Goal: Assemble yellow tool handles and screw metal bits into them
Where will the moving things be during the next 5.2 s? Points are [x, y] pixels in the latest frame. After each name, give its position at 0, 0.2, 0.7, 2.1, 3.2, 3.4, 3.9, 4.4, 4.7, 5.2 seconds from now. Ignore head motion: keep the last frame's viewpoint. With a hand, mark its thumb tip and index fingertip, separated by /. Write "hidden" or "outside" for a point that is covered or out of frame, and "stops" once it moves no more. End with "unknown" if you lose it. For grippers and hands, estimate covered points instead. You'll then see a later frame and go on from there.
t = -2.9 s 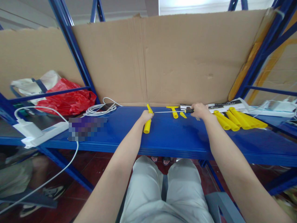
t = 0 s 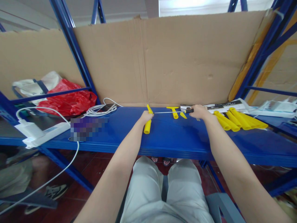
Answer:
yellow T-shaped scraper handle: [148, 122] [149, 122] [148, 122] [157, 123] stops
black and yellow screwdriver: [179, 112] [179, 112] [179, 112] [165, 120] stops
left hand: [153, 117]/[154, 116] [153, 117]/[154, 116] [153, 117]/[154, 116] [164, 118]/[163, 116] [167, 119]/[166, 118] [167, 119]/[166, 118] [165, 119]/[164, 118] [163, 119]/[163, 118] stops
right hand: [191, 114]/[189, 112] [192, 114]/[189, 110] [191, 114]/[189, 111] [171, 120]/[169, 118] [171, 114]/[170, 116] [171, 114]/[170, 115] [178, 111]/[176, 112] [180, 116]/[178, 119] [179, 118]/[177, 119] [179, 119]/[174, 119]

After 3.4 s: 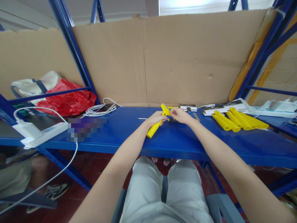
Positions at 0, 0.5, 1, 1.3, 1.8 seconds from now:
right hand: [171, 114]/[170, 115] [178, 111]/[176, 112] [179, 116]/[178, 119] [179, 118]/[176, 119] [179, 119]/[174, 119]

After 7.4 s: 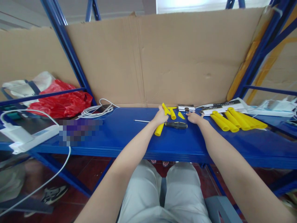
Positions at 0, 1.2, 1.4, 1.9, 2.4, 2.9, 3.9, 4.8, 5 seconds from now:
yellow T-shaped scraper handle: [162, 123] [163, 121] [163, 121] [159, 120] [155, 121] [152, 120] stops
black and yellow screwdriver: [164, 124] [164, 124] [164, 124] [164, 124] [167, 119] [180, 108] [182, 104] stops
left hand: [167, 118]/[166, 109] [169, 116]/[170, 109] [170, 117]/[170, 110] [162, 116]/[162, 108] [159, 116]/[157, 108] [156, 116]/[152, 109] stops
right hand: [189, 116]/[183, 115] [176, 110]/[169, 109] [176, 110]/[169, 110] [172, 117]/[172, 120] [178, 122]/[175, 121] [191, 105]/[188, 103] [194, 103]/[193, 101] [194, 104]/[193, 103] [194, 104]/[193, 103]

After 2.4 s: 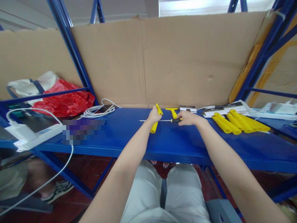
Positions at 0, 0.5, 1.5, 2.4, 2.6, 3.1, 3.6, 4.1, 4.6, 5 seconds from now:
black and yellow screwdriver: [168, 120] [181, 109] [183, 105] [183, 106] [183, 106] [183, 106] [185, 108] [183, 105] [186, 108] [186, 108]
right hand: [179, 123]/[176, 122] [193, 106]/[190, 104] [196, 104]/[195, 102] [196, 105]/[195, 104] [195, 106]/[194, 104] [195, 108]/[194, 105] [195, 109]/[198, 106] [195, 105]/[196, 101] [199, 110]/[201, 106] [199, 111]/[200, 107]

